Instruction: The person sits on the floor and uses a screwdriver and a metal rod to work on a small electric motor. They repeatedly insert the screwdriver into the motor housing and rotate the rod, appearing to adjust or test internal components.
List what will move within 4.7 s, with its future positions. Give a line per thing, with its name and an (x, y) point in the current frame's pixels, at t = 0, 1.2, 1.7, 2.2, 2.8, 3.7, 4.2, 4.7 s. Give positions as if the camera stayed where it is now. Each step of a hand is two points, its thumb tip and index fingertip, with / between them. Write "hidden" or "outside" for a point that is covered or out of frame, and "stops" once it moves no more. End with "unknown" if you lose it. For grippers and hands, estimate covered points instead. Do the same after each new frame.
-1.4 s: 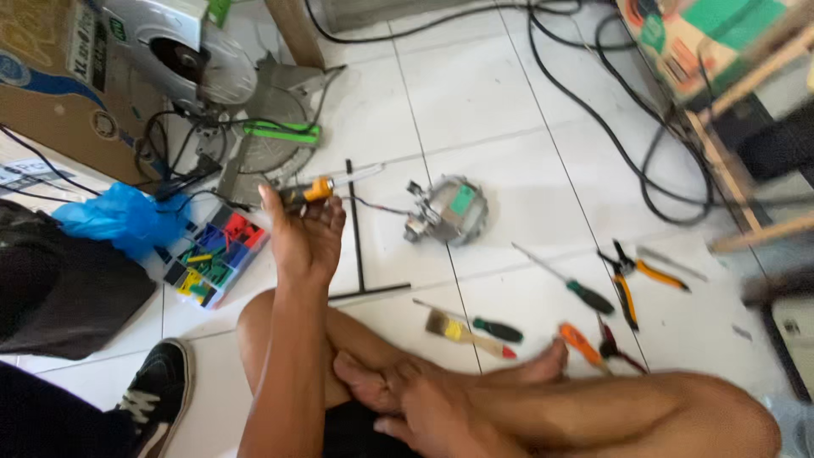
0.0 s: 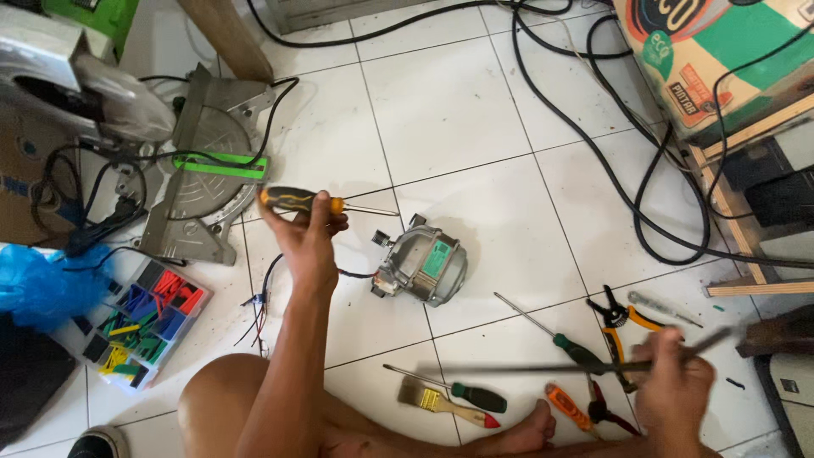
black and yellow screwdriver: (318, 204) (369, 198) (367, 206) (369, 206) (366, 202) (370, 201) (368, 203) (364, 198)
T-handle metal rod wrench: (560, 369) (560, 304) (550, 298) (550, 293) (554, 287) (557, 294) (553, 302) (560, 300)
left hand: (321, 194)/(264, 188) (378, 184)/(331, 177) (368, 189)/(325, 191) (369, 188)/(326, 190) (366, 190)/(332, 186) (372, 185)/(332, 183) (367, 195)/(340, 191) (354, 175)/(328, 181)
right hand: (672, 328)/(642, 346) (658, 309)/(643, 349) (644, 305)/(622, 323) (661, 311)/(634, 319) (636, 345)/(639, 315) (647, 353)/(650, 330) (648, 342)/(650, 342) (656, 354)/(657, 342)

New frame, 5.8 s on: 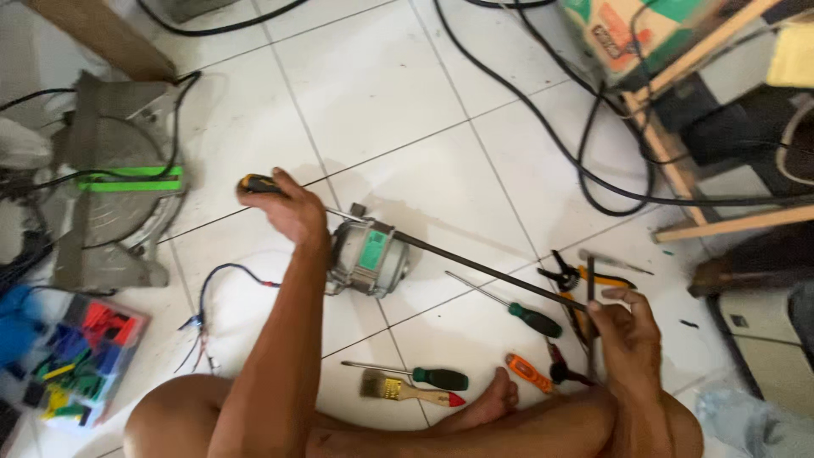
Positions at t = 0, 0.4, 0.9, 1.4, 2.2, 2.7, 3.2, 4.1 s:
right hand: (593, 304)/(605, 296) (592, 314)/(589, 300) (599, 309)/(589, 299) (592, 310)/(591, 300) (585, 319)/(589, 288) (592, 308)/(580, 320) (586, 301)/(596, 285) (590, 309)/(580, 314)

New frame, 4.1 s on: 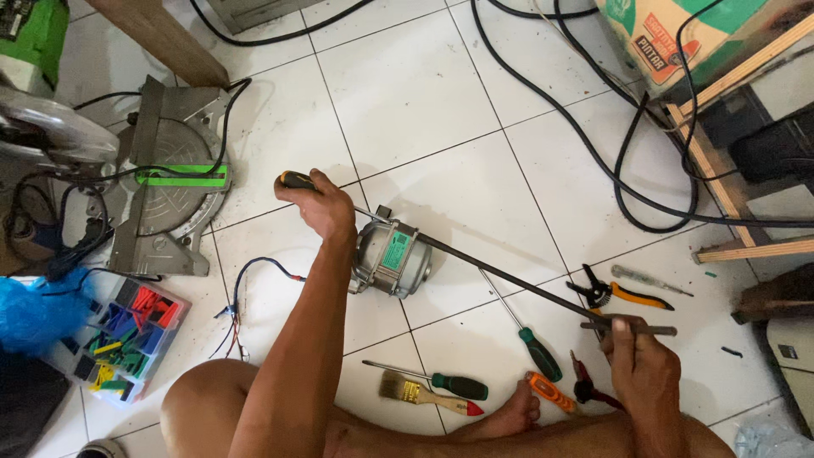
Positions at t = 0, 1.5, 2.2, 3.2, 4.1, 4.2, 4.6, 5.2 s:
black and yellow screwdriver: (318, 190) (271, 242) (276, 244) (283, 246) (285, 250) (287, 251) (293, 253) (293, 256)
T-handle metal rod wrench: (511, 279) (534, 302) (519, 308) (507, 297) (503, 291) (506, 289) (518, 287) (514, 281)
small silver electric motor: (390, 257) (389, 260) (385, 255) (381, 239) stops
left hand: (309, 175)/(286, 177) (259, 219)/(234, 218) (265, 225)/(236, 231) (266, 226)/(241, 243) (263, 236)/(247, 247) (263, 236)/(248, 248) (268, 245)/(255, 248) (269, 250)/(256, 252)
right hand: (621, 326)/(610, 331) (643, 314)/(628, 366) (628, 310)/(622, 362) (613, 297)/(592, 341) (612, 290)/(600, 333) (621, 287)/(605, 289) (633, 296)/(613, 278) (624, 304)/(613, 314)

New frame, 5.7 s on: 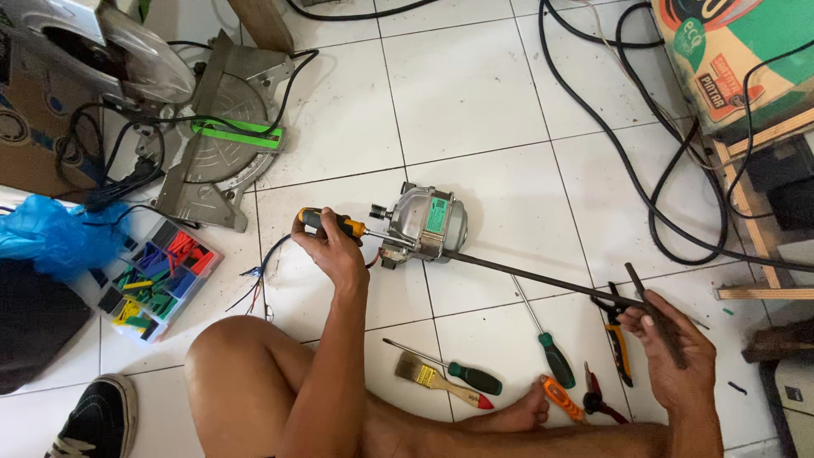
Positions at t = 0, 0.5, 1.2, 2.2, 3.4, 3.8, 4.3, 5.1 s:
left hand: (323, 213)/(309, 215) (322, 214)/(308, 216) (329, 201)/(309, 209) (307, 207)/(313, 215) (302, 219)/(311, 220) (301, 216)/(310, 216) (286, 210)/(313, 218) (294, 208)/(311, 211)
right hand: (644, 320)/(649, 292) (646, 310)/(644, 293) (646, 311)/(643, 295) (636, 299)/(632, 280) (641, 303)/(630, 327) (643, 296)/(629, 292) (637, 322)/(633, 292) (644, 285)/(628, 313)

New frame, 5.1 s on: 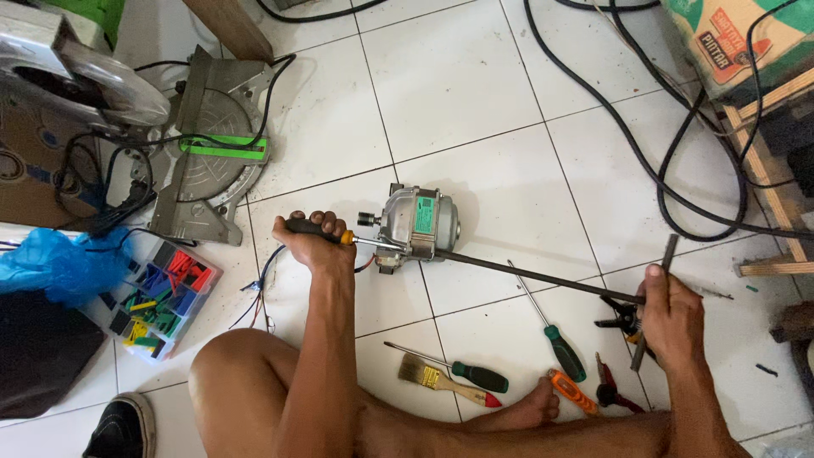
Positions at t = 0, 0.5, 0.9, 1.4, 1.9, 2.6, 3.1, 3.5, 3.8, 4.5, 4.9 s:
black and yellow screwdriver: (331, 233) (328, 237) (330, 236) (330, 234) (329, 234) (331, 233) (292, 225) (349, 312) (360, 294) (357, 263) (380, 222)
T-handle metal rod wrench: (539, 276) (537, 279) (539, 275) (544, 274) (538, 270) (537, 274) (540, 295) (538, 317) (534, 319) stops
small silver electric motor: (418, 223) (418, 223) (418, 223) (418, 223) (418, 223) (418, 223) (418, 223) (418, 223) (415, 225) (420, 213) (439, 202)
left hand: (281, 219)/(299, 221) (283, 225)/(297, 229) (279, 225)/(297, 225) (288, 224)/(297, 224) (289, 225)/(300, 227) (290, 221)/(300, 224) (235, 201)/(255, 206) (402, 295)/(376, 298) (411, 266)/(366, 239) (395, 257)/(379, 230) (425, 231)/(399, 220)
right hand: (655, 268)/(640, 299) (644, 276)/(632, 268) (661, 294)/(648, 275) (659, 306)/(637, 304) (647, 287)/(627, 303) (634, 283)/(636, 270) (641, 298)/(638, 284) (636, 305)/(631, 290) (631, 305)/(625, 290) stops

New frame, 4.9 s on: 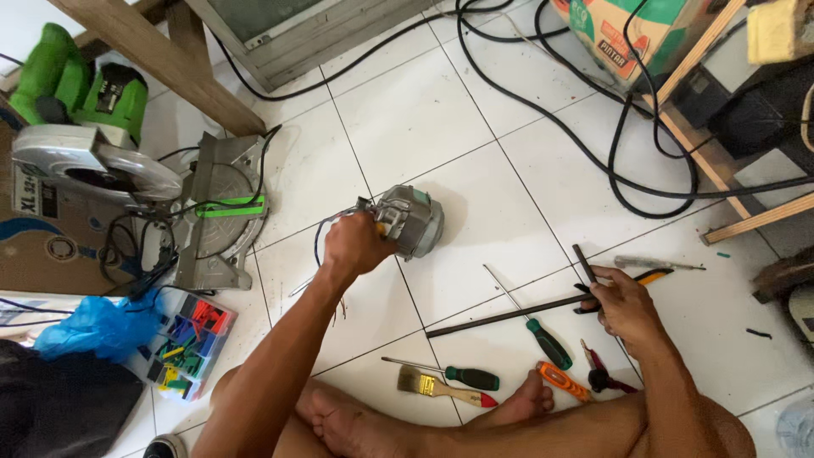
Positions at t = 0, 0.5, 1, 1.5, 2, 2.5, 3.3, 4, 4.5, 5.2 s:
black and yellow screwdriver: (355, 246) (364, 205) (358, 206) (348, 224) (319, 259) (297, 262) (306, 245) (312, 239) (308, 251) (310, 253)
T-handle metal rod wrench: (511, 314) (509, 314) (508, 312) (507, 314) (511, 314) (516, 320) (502, 321) (535, 276) (527, 244) (512, 246)
small silver electric motor: (407, 221) (408, 210) (399, 215) (396, 232) stops
left hand: (394, 247)/(373, 241) (401, 221)/(375, 207) (391, 219)/(376, 219) (390, 235)/(370, 237) (359, 207)/(350, 239) (284, 258)/(269, 259) (299, 240)/(294, 232) (298, 240)/(279, 225) (302, 247)/(274, 239) (302, 252)/(267, 241)
right hand: (595, 283)/(589, 272) (592, 282)/(586, 269) (592, 280)/(585, 267) (587, 280)/(583, 269) (588, 284)/(586, 276) (585, 297)/(586, 289) (569, 291)/(571, 282) (634, 271)/(637, 263) (630, 236)/(631, 231) (604, 235)/(605, 229)

